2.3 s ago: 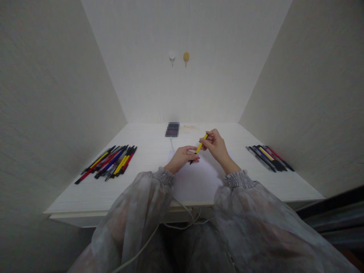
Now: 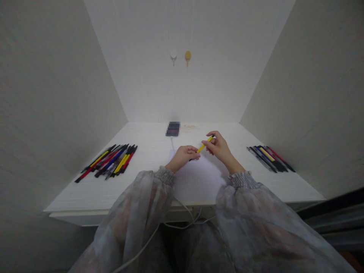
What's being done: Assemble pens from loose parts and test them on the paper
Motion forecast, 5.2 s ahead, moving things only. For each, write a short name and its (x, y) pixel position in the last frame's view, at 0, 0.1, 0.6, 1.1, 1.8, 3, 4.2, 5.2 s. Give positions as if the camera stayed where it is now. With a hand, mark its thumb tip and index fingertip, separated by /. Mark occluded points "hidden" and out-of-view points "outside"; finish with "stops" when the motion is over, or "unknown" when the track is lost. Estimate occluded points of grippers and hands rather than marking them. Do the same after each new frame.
yellow pen with black grip: (201, 149) (201, 149) (201, 149) (200, 147) (208, 140) (251, 157) (258, 157) (260, 160)
left hand: (201, 156)/(198, 152) (201, 154)/(199, 152) (202, 157)/(200, 154) (201, 157)/(200, 153) (206, 159)/(206, 153) (205, 165)/(204, 164) (204, 164)/(204, 164) (176, 146)/(175, 146)
right hand: (204, 142)/(207, 137) (205, 141)/(206, 137) (201, 143)/(206, 142) (200, 145)/(202, 146) (209, 134)/(209, 139) (252, 161)/(254, 162) (261, 160)/(262, 160) (199, 146)/(197, 149)

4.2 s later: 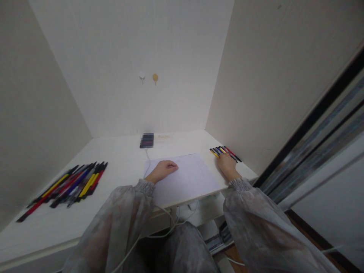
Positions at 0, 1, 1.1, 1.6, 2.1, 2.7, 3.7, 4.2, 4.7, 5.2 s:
red pen barrel: (100, 176) (100, 176) (100, 176) (131, 165) (159, 156) (178, 143) (176, 144) (175, 146) (175, 147) (178, 145)
black pen grip tip: (92, 190) (92, 190) (92, 190) (125, 179) (153, 169) (167, 156) (168, 161) (169, 160) (168, 164) (169, 160)
left hand: (178, 168)/(177, 168) (151, 157)/(150, 157) (136, 162)/(134, 161) (102, 175)/(101, 177) (159, 160)/(153, 155) (171, 160)/(167, 156) (171, 158)/(172, 162) (174, 160)/(171, 160) stops
right hand: (219, 157)/(220, 158) (171, 153)/(171, 156) (171, 154)/(170, 157) (170, 155)/(169, 158) (168, 160)/(162, 150) (171, 149)/(172, 150) (173, 149)/(171, 146) (173, 152)/(171, 145) (171, 153)/(171, 149) (175, 149)/(176, 142)

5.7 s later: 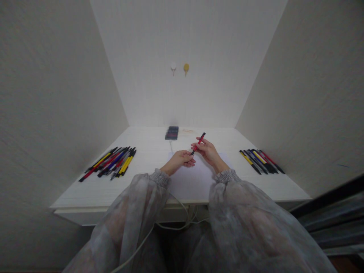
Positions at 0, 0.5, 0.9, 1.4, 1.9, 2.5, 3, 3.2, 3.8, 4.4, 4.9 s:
red pen barrel: (200, 140) (202, 142) (205, 144) (206, 152) (204, 158) (201, 155) stops
black pen grip tip: (192, 153) (188, 153) (184, 155) (184, 158) (184, 160) (184, 159) (182, 157) (183, 156) hidden hidden hidden
thin ink refill: hidden hidden (193, 154) (188, 162) (182, 167) (186, 164) (188, 168) (194, 164) (195, 162) (198, 159) (198, 166)
left hand: (195, 156)/(193, 157) (188, 156)/(189, 153) (185, 157)/(187, 155) (182, 158)/(187, 157) (184, 158)/(188, 160) (186, 160)/(186, 159) (184, 160)/(185, 156) (184, 159)/(185, 155) (190, 151)/(187, 157) (191, 152)/(185, 158) (194, 163)/(185, 164)
right hand: (197, 145)/(196, 139) (195, 147)/(196, 145) (204, 150)/(201, 148) (202, 155)/(203, 153) (201, 162)/(203, 155) (185, 169)/(184, 166) (189, 175)/(193, 175) (198, 168)/(200, 173) (197, 165)/(200, 168) (200, 163)/(204, 166) (198, 167)/(199, 168)

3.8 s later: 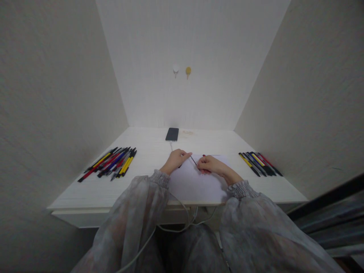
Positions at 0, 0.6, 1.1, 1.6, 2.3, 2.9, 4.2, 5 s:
red pen barrel: (204, 156) (204, 156) (204, 156) (204, 156) (209, 162) (224, 168) hidden (220, 158)
left hand: (191, 153)/(188, 158) (192, 154)/(186, 159) (195, 164)/(186, 165) (184, 156)/(179, 155) (181, 162)/(180, 159) (180, 162)/(179, 161) (190, 165)/(187, 165) (190, 166)/(188, 166)
right hand: (198, 168)/(202, 171) (201, 166)/(205, 169) (199, 169)/(200, 170) (197, 172)/(199, 175) (210, 163)/(213, 164) (223, 170)/(226, 171) (196, 162)/(199, 162) unknown

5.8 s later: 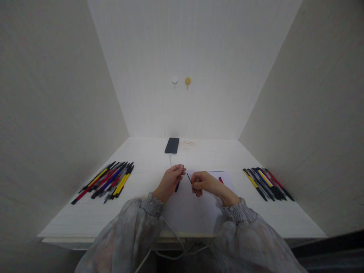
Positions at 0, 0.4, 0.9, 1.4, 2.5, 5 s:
thin ink refill: (192, 184) (191, 183) (192, 183) (193, 183) (186, 174) (176, 169)
left hand: (184, 166)/(184, 168) (184, 166)/(184, 168) (187, 168)/(187, 172) (189, 170)/(189, 173) (183, 166)/(183, 168) (173, 162)/(173, 161)
right hand: (193, 187)/(193, 186) (193, 188)/(193, 187) (191, 183)/(191, 183) (191, 180)/(191, 180) (185, 156)/(187, 162) unknown

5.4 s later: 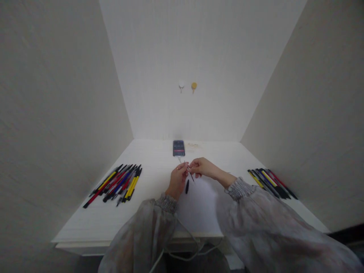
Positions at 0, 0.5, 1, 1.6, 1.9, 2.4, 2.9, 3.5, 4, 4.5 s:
black pen grip tip: (187, 187) (187, 187) (187, 189) (187, 167) (188, 168) (189, 168) (193, 170) (202, 178) (205, 186) (201, 179)
thin ink refill: (191, 174) (194, 175) (201, 171) (198, 183) (198, 185) (199, 184) (201, 180) (210, 178) (209, 182) (205, 174)
left hand: (189, 164)/(189, 164) (193, 166)/(194, 168) (192, 178)/(186, 178) (185, 162)/(187, 167) (187, 163)/(189, 168) (187, 162)/(189, 168) (191, 166)/(192, 169) (201, 180)/(199, 179) (206, 193)/(208, 187) (202, 186)/(206, 181)
right hand: (188, 171)/(190, 171) (193, 171)/(192, 171) (200, 167)/(200, 167) (196, 180)/(195, 179) (195, 181)/(194, 180) (196, 181)/(194, 180) (197, 176)/(199, 173) (206, 162)/(206, 170) (203, 163)/(201, 172) (214, 172)/(215, 174)

